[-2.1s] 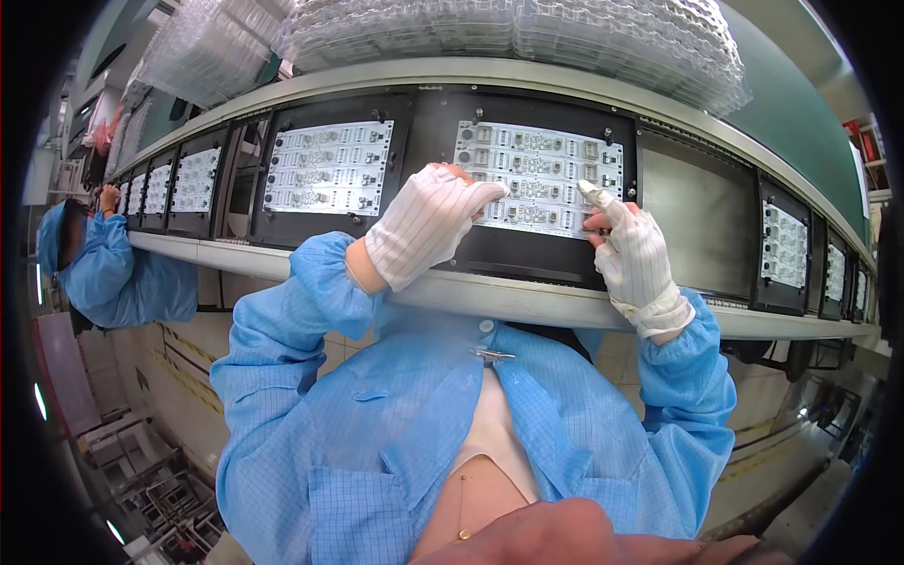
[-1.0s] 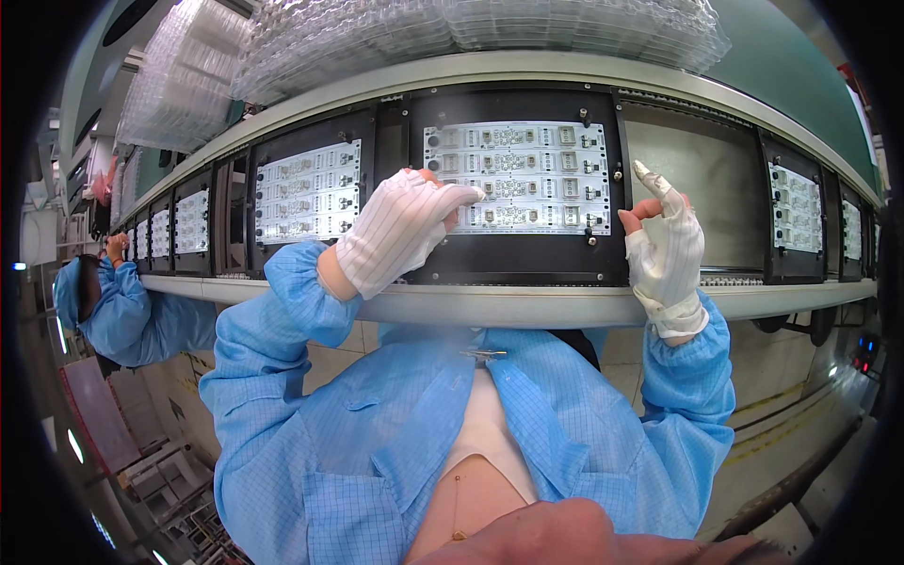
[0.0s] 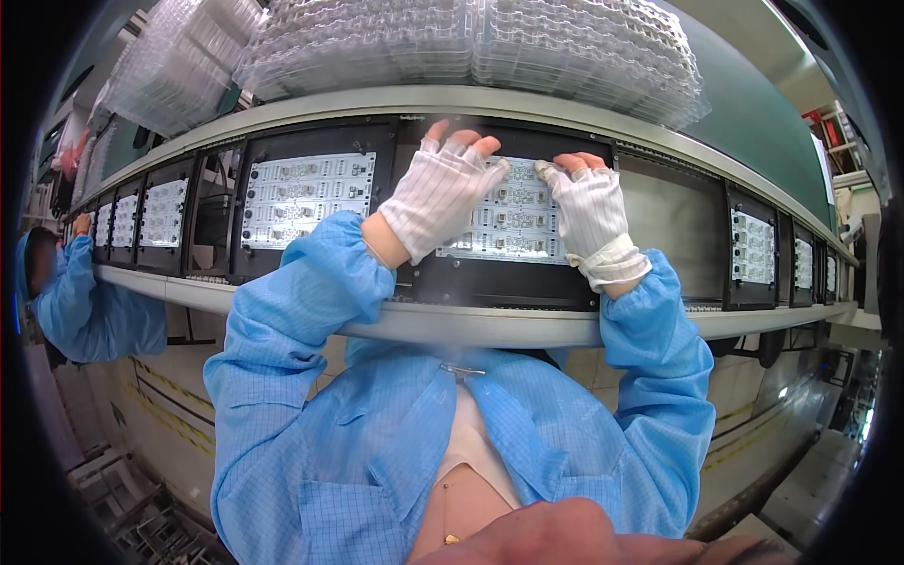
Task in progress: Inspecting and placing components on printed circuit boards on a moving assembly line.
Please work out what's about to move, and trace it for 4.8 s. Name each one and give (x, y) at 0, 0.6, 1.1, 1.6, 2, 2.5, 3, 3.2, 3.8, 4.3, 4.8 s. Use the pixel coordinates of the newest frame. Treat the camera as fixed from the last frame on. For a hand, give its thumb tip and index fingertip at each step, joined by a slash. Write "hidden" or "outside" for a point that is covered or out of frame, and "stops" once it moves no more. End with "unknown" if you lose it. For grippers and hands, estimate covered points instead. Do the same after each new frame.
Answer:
left hand: (471, 186)/(496, 165) (471, 207)/(500, 188) (483, 228)/(511, 212) (493, 247)/(518, 235) (461, 185)/(501, 165) (448, 193)/(483, 174) (443, 205)/(471, 175) (446, 205)/(470, 179) (465, 220)/(493, 198) (458, 213)/(487, 187) (456, 213)/(486, 190)
right hand: (564, 195)/(544, 165) (562, 218)/(541, 192) (577, 236)/(553, 207) (582, 258)/(558, 230) (630, 168)/(605, 138) (594, 126)/(563, 94) (593, 162)/(555, 125) (594, 178)/(561, 140) (537, 163)/(498, 125) (523, 147)/(478, 117) (517, 112)/(474, 84)

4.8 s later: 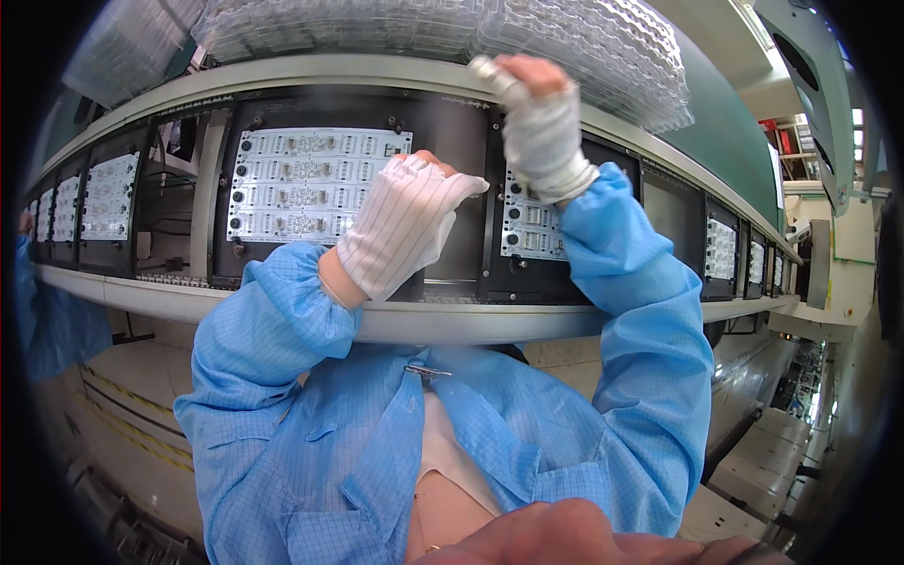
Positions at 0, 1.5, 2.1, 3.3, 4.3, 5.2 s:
small metal connector: hidden hidden hidden hidden (195, 22) (369, 177)
left hand: (439, 204)/(476, 181) (486, 185)/(489, 181) (428, 208)/(440, 194) (227, 203)/(224, 175) (187, 27)/outside (365, 168)/(397, 147)
right hand: (515, 99)/(476, 63) (629, 216)/(634, 181) (585, 214)/(550, 172) (539, 275)/(518, 251) (650, 115)/(642, 82) (559, 17)/outside

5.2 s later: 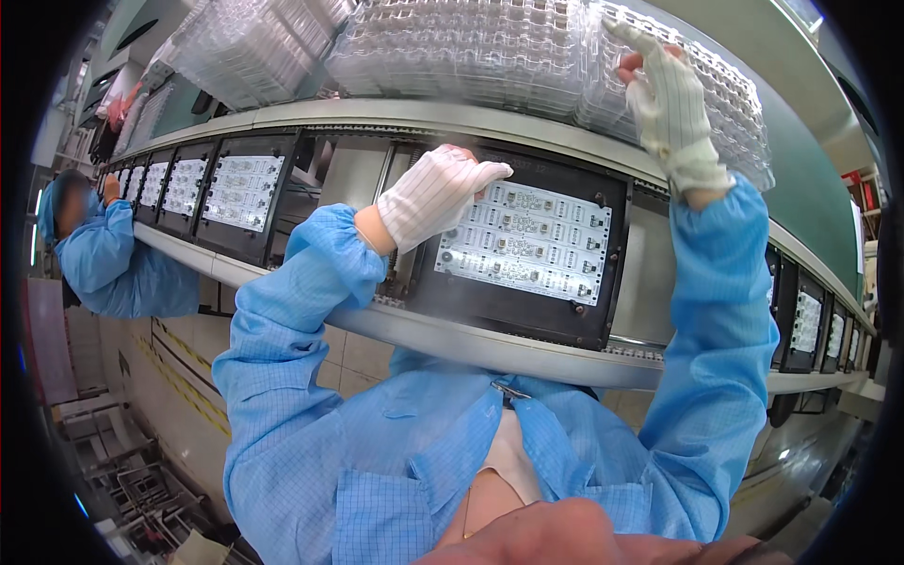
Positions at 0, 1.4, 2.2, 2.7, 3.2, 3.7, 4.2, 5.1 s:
small metal connector: (620, 61) (612, 208) (600, 216) (616, 217) stops
small metal connector: (479, 195) hidden (503, 194) (528, 199) stops
small metal connector: hidden hidden hidden hidden (343, 28) (509, 208) (517, 208) (530, 209)
small metal connector: hidden hidden hidden hidden hidden (722, 94) (704, 159) (707, 201)
left hand: (476, 188)/(503, 174) (494, 189)/(519, 182) (490, 192)/(508, 178) (389, 56)/(401, 33) (329, 32)/(353, 8) (505, 202)/(544, 174) (511, 215)/(547, 198) (523, 209)/(561, 189)
right hand: (632, 70)/(614, 31) (631, 221)/(622, 162) (615, 217)/(586, 167) (630, 240)/(607, 202) (736, 145)/(730, 106) (729, 93)/(719, 68) (692, 166)/(693, 121) (665, 207)/(675, 157)

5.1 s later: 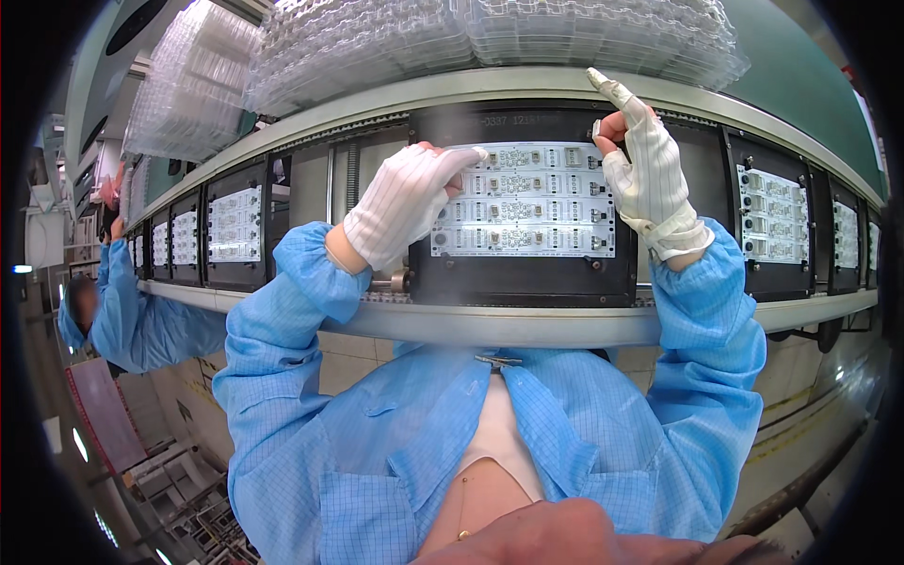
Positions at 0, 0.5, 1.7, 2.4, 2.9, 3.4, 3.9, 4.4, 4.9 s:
small metal connector: (596, 129) (554, 161) (488, 214) (494, 200) stops
small metal connector: hidden hidden hidden (316, 5) (359, 64) (456, 212) (425, 210) (427, 206) (425, 215)
small metal connector: hidden hidden hidden (701, 33) (672, 51) (635, 75) (595, 103) (587, 108) (585, 110)
left hand: (447, 188)/(477, 157) (461, 196)/(485, 175) (366, 113)/(372, 85) (304, 5)/outside (367, 76)/(379, 51) (448, 222)/(461, 197) (422, 214)/(437, 184) (424, 209)/(445, 180) (423, 217)/(446, 190)
right hand: (611, 140)/(597, 80) (604, 169)/(576, 100) (599, 205)/(559, 177) (707, 40)/outside (734, 28)/outside (707, 139)/(717, 121) (594, 105)/(610, 78) (583, 111)/(600, 88) (587, 117)/(596, 93)

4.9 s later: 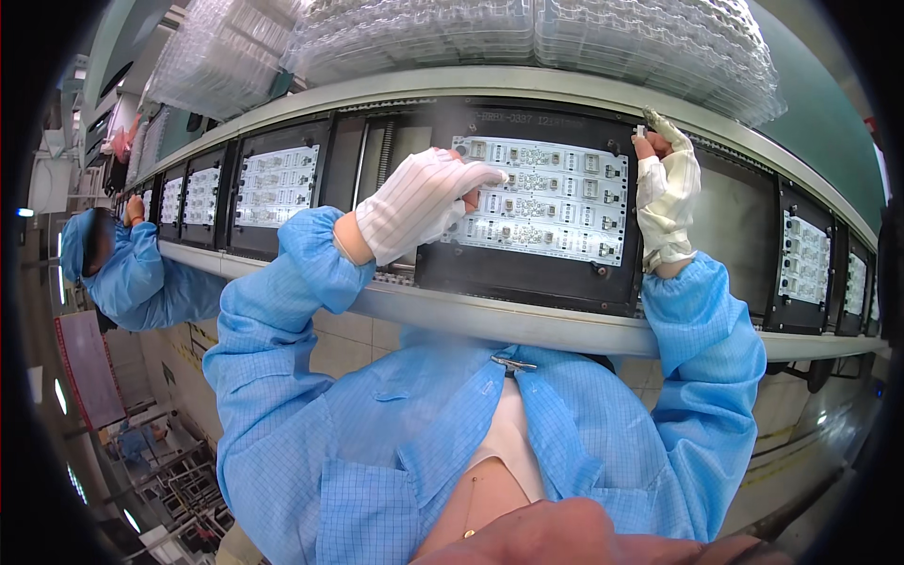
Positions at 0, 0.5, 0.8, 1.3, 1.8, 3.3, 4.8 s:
small metal connector: (640, 131) (629, 169) (605, 211) (606, 211) hidden (590, 208) (590, 208)
small metal connector: hidden hidden hidden hidden hidden (494, 218) (553, 251)
left hand: (467, 202)/(498, 179) (478, 197)/(495, 175) (471, 171)/(489, 150) (459, 176)/(480, 151) (408, 94)/(425, 70) (491, 218)/(517, 202) (555, 252)/(558, 240)
right hand: (638, 138)/(649, 119) (637, 184)/(643, 133) (620, 223)/(590, 172) (613, 214)/(578, 170) (601, 228)/(572, 195) (714, 24)/outside (724, 207)/(729, 182)

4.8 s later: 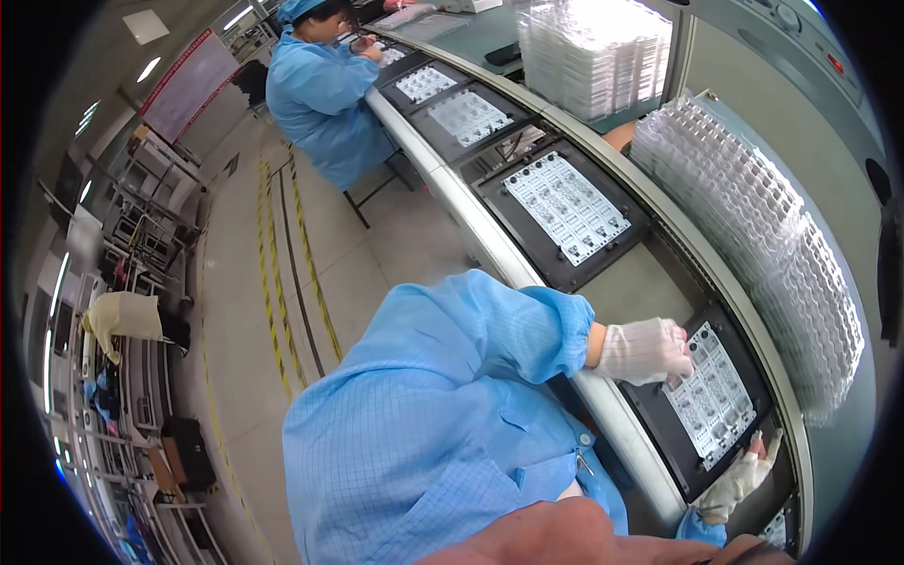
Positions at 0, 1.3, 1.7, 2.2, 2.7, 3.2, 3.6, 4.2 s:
small metal connector: (675, 379) (643, 308) (643, 308) (643, 308) (643, 308) hidden hidden hidden
small metal connector: hidden (724, 369) (689, 373) (682, 375) (679, 382) hidden hidden hidden
left hand: (667, 381)/(677, 375) (645, 395)/(683, 398) (650, 289)/(681, 287) (666, 269)/(694, 267) (669, 281)/(692, 287) (673, 300)/(687, 298) (678, 320)/(689, 318) (639, 309)/(663, 315)
right hand: (759, 436)/(770, 424) (725, 369)/(741, 367) (688, 389)/(707, 355) (685, 395)/(691, 355) (682, 396)/(687, 359) (705, 355)/(709, 329) (706, 368)/(714, 344) (696, 355)/(701, 334)

